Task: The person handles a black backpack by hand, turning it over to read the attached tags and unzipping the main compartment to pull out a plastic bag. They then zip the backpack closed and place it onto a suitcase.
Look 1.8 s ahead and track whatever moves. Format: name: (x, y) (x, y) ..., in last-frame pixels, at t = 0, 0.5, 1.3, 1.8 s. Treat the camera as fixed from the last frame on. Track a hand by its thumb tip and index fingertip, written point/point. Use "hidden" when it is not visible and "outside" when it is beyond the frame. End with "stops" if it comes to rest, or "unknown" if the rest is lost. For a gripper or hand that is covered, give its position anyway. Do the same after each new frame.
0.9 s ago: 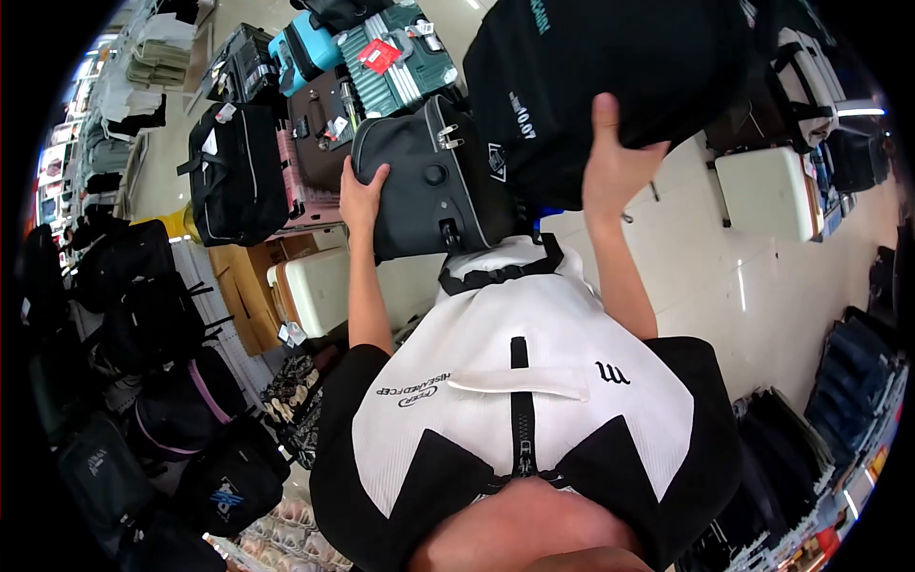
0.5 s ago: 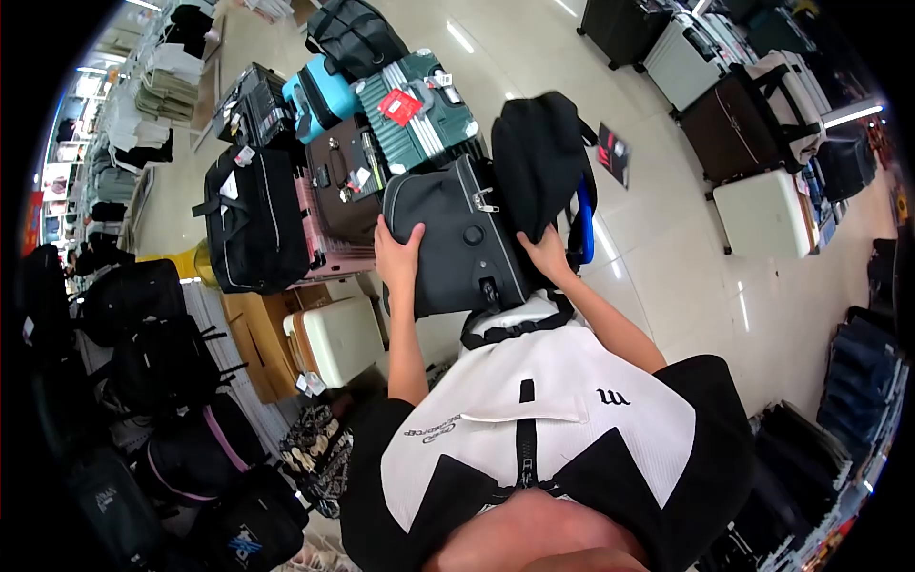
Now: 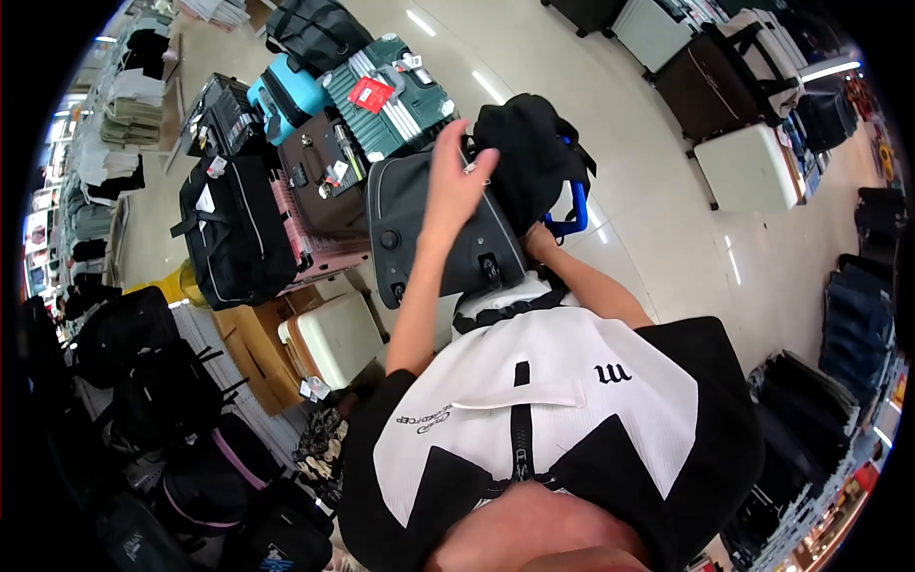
black backpack: (529, 157) (537, 158) (552, 156) (546, 153)
left hand: (495, 158)/(464, 121) (561, 180)/(525, 137) (529, 178)/(490, 160) (530, 171)/(495, 138)
right hand: (520, 243)/(520, 230) (533, 242)/(538, 210) (543, 224)/(539, 200) (604, 211)/(607, 189)

